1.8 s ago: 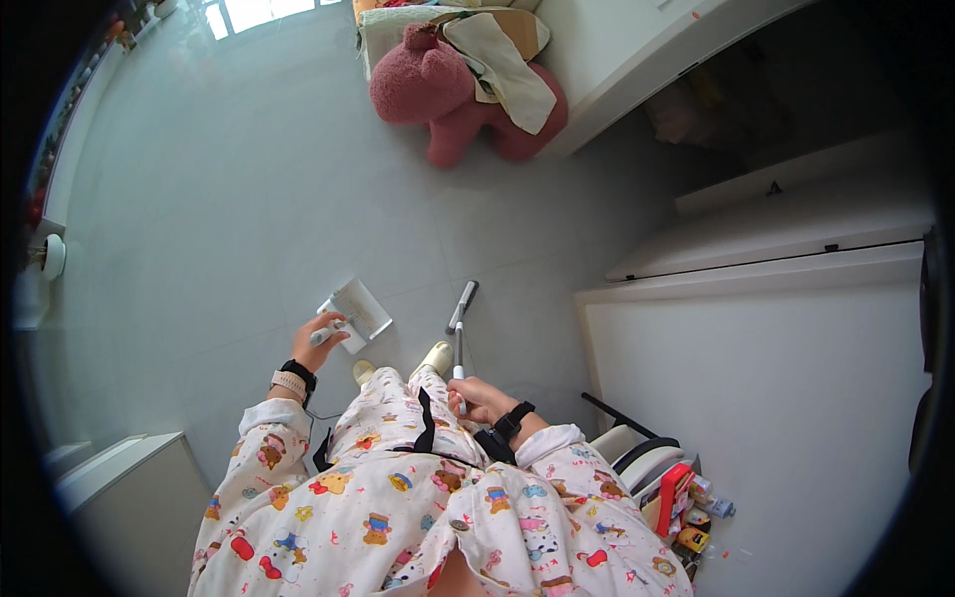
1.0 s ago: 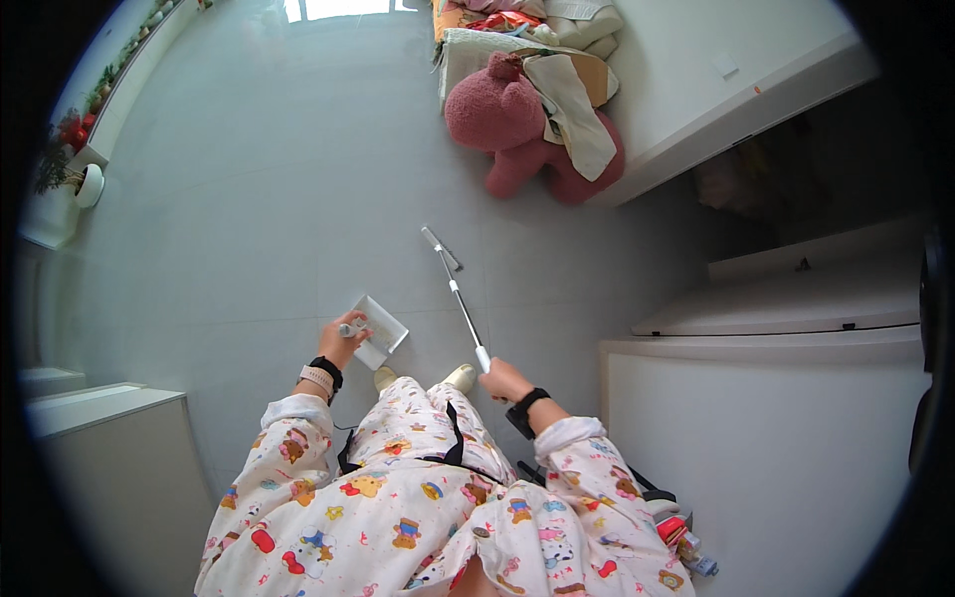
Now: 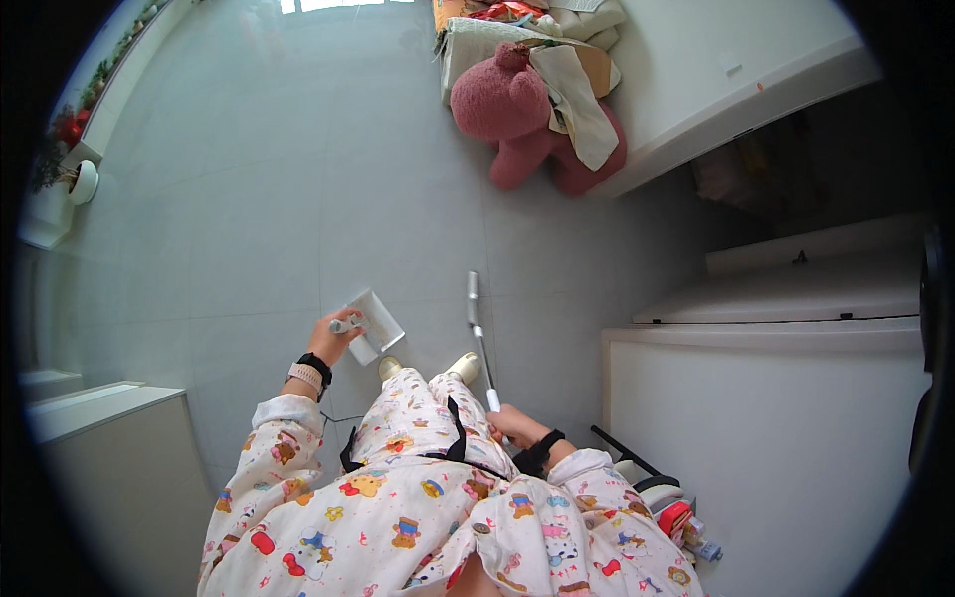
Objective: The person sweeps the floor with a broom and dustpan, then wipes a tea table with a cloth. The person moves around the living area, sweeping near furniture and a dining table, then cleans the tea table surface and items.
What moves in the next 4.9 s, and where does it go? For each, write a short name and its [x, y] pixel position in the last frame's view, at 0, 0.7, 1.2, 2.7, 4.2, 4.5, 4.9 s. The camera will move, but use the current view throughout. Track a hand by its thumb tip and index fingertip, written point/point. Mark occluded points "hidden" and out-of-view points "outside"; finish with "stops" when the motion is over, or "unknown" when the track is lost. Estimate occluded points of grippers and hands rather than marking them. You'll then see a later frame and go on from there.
white long-handled broom: [479, 337] [435, 262] [386, 339] [593, 267] [572, 184] [563, 184] [570, 238]
white long-handled dustpan: [372, 327] [350, 326] [342, 329] [363, 316] [461, 201] [452, 218] [434, 235]
left hand: [363, 333]/[359, 319] [343, 332]/[338, 320] [334, 332]/[328, 322] [309, 339]/[300, 330] [378, 233]/[364, 226] [370, 253]/[357, 247] [369, 251]/[356, 244]
right hand: [486, 416]/[492, 426] [460, 338]/[464, 342] [464, 388]/[470, 384] [582, 321]/[583, 334] [582, 226]/[586, 239] [578, 222]/[579, 228] [603, 302]/[606, 308]

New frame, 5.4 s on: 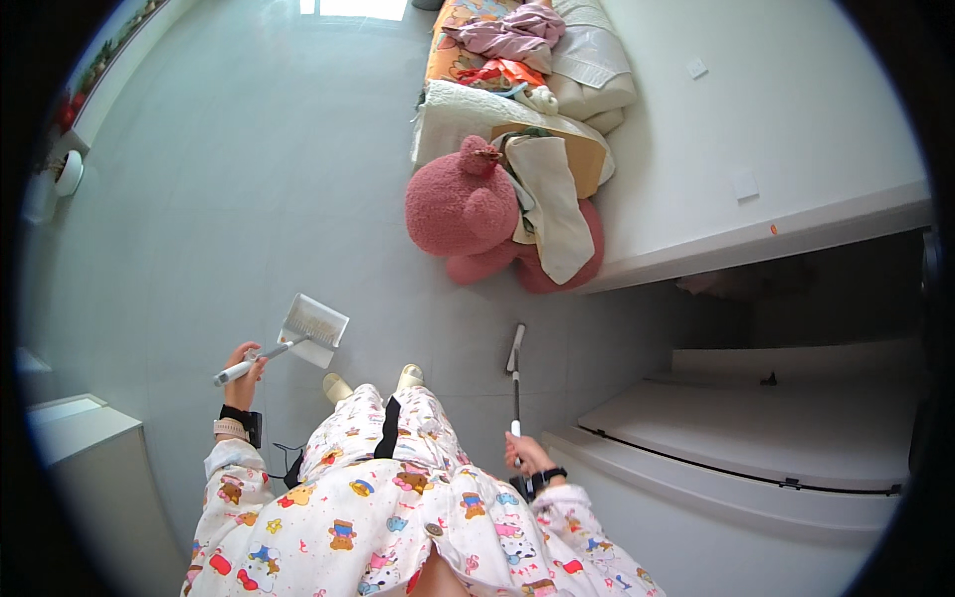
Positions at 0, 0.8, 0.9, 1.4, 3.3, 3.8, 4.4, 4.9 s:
white long-handled broom: [516, 382] [314, 291] [317, 277] [403, 208] [293, 365] [302, 352] [331, 386] [340, 386]
white long-handled dustpan: [312, 330] [263, 345] [264, 350] [258, 341] [346, 412] [339, 416] [341, 415] [349, 418]
left hand: [263, 360]/[257, 349] [256, 379]/[248, 371] [256, 380]/[247, 373] [252, 396]/[243, 393] [345, 429]/[341, 434] [337, 432]/[331, 435] [335, 431]/[330, 435] [352, 441]/[348, 445]
right hand: [505, 433]/[510, 443] [335, 330]/[340, 328] [358, 311]/[367, 311] [415, 240]/[423, 237] [334, 326]/[333, 318] [351, 295]/[346, 281] [365, 335]/[370, 313] [372, 341]/[378, 323]

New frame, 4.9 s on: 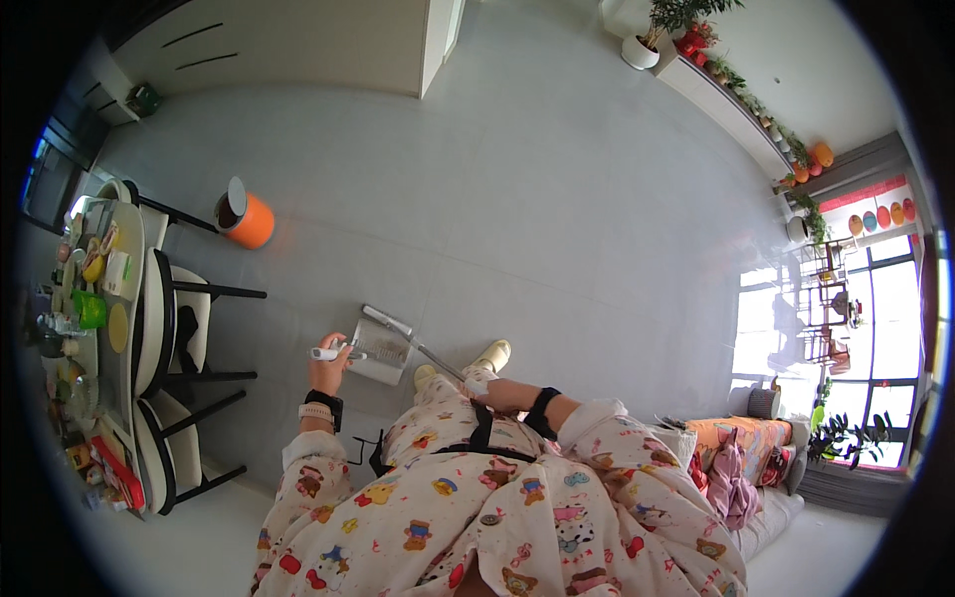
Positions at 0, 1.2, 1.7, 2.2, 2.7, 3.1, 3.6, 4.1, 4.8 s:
white long-handled broom: [422, 349] [675, 351] [702, 343] [727, 327] [758, 313] [774, 318] [798, 318] [817, 295] [823, 261]
white long-handled dustpan: [379, 349] [553, 226] [654, 189] [711, 197] [750, 212] [775, 222] [799, 234] [808, 237] [810, 227]
left hand: [350, 347]/[345, 339] [524, 189]/[519, 181] [638, 152]/[637, 146] [711, 162]/[711, 159] [745, 174]/[744, 170] [777, 199]/[776, 197] [797, 213]/[796, 209] [807, 216]/[806, 214] [809, 211]/[808, 208]
right hand: [475, 400]/[493, 406] [673, 383]/[666, 389] [699, 352]/[700, 354] [731, 335]/[731, 341] [763, 314]/[765, 319] [781, 329]/[782, 334] [803, 322]/[804, 327] [816, 294]/[817, 298] [822, 260]/[823, 262]

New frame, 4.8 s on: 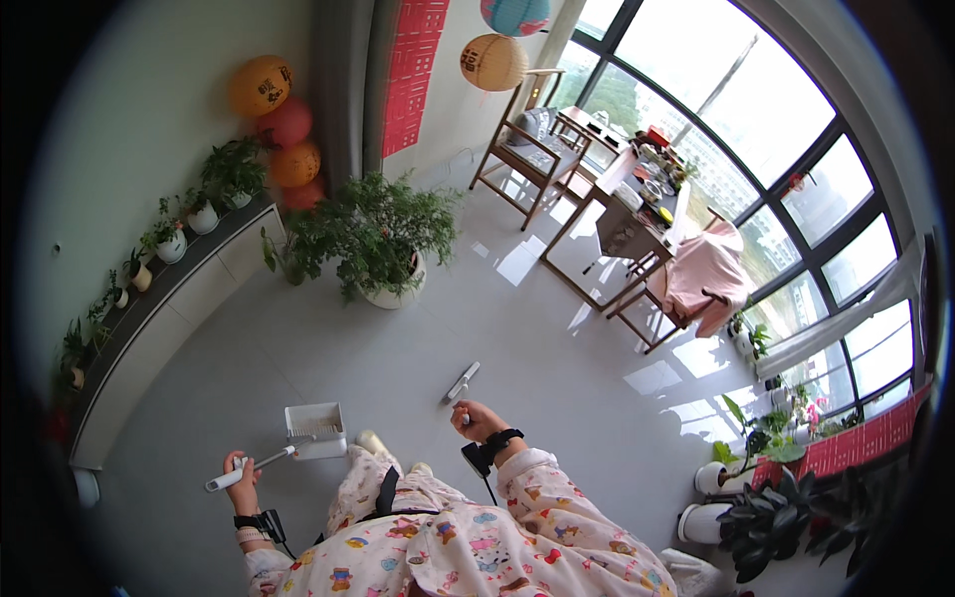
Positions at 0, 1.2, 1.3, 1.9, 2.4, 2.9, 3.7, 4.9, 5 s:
white long-handled broom: [464, 394] [462, 289] [458, 301] [359, 328] [322, 290] [330, 296] [316, 311] [282, 322] [286, 309]
white long-handled dustpan: [316, 430] [307, 334] [305, 332] [261, 336] [235, 343] [232, 354] [259, 339] [249, 347] [246, 351]
left hand: [249, 460]/[240, 453] [231, 370]/[222, 363] [231, 367]/[222, 360] [241, 356]/[237, 348] [224, 374]/[218, 366] [219, 377]/[213, 369] [256, 334]/[252, 329] [241, 344]/[236, 340] [239, 348]/[234, 344]
right hand: [454, 404]/[462, 408] [489, 328]/[493, 334] [490, 350]/[495, 355] [394, 384]/[401, 393] [346, 342]/[352, 341] [351, 353]/[360, 353] [339, 363]/[346, 375] [327, 363]/[337, 367] [323, 358]/[333, 361]

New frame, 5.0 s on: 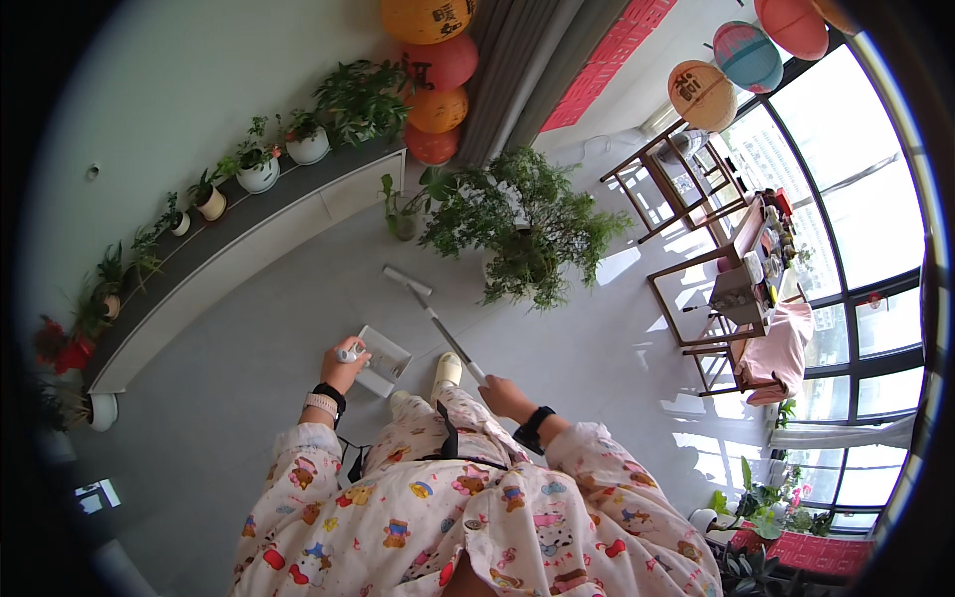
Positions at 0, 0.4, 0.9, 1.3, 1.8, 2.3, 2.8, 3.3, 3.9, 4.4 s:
white long-handled broom: [436, 316] [427, 357] [425, 366] [428, 378] [460, 403] [491, 380] [460, 423] [472, 449] [600, 428] [680, 393]
white long-handled dustpan: [379, 361] [371, 370] [373, 374] [374, 386] [394, 395] [419, 422] [412, 431] [413, 439] [504, 417] [611, 366]
left hand: [370, 357]/[363, 349] [354, 361]/[348, 353] [354, 364]/[349, 357] [345, 374]/[340, 367] [339, 374]/[333, 366] [350, 413]/[342, 408] [353, 421]/[345, 419] [367, 423]/[358, 420] [488, 396]/[482, 388] [582, 362]/[577, 354]
right hand: [480, 389]/[485, 389] [479, 415]/[486, 423] [470, 433]/[477, 431] [493, 432]/[497, 429] [517, 441]/[518, 438] [527, 441]/[527, 439] [525, 468]/[526, 464] [534, 488]/[537, 488] [622, 498]/[619, 503] [685, 454]/[681, 460]

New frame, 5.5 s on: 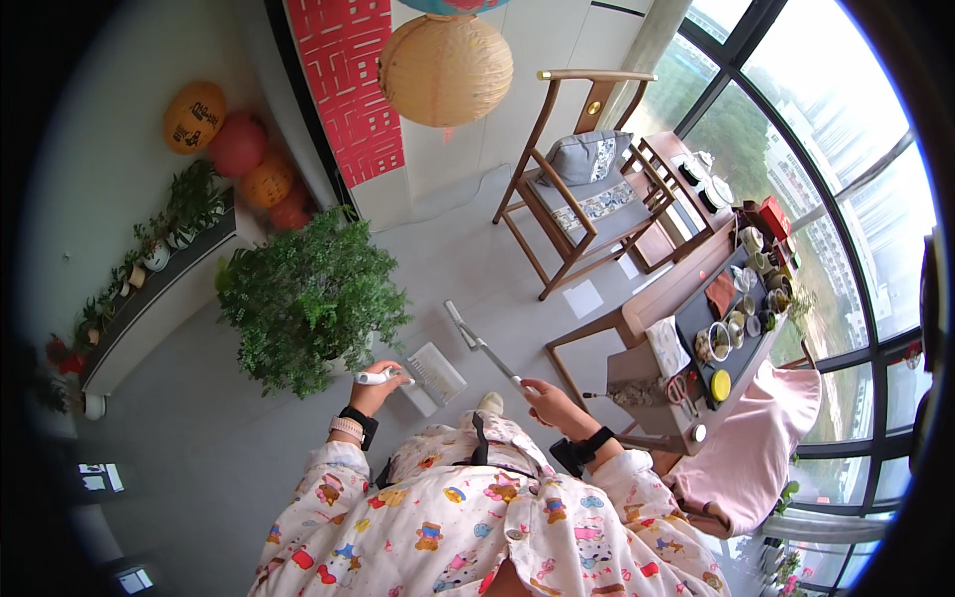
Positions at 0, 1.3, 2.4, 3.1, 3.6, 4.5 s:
white long-handled broom: [485, 348] [479, 285] [464, 309] [462, 308] [445, 303] hidden
white long-handled dustpan: [430, 378] [457, 314] [455, 317] [469, 318] [501, 306] hidden
left hand: [406, 379]/[400, 371] [462, 334]/[463, 329] [439, 300]/[431, 285] [423, 319]/[391, 299] [508, 310]/[504, 307] [651, 187]/[653, 185]
right hand: [524, 393]/[519, 385] [453, 312]/[459, 324] [582, 339]/[577, 340] [655, 332]/[650, 332] stops

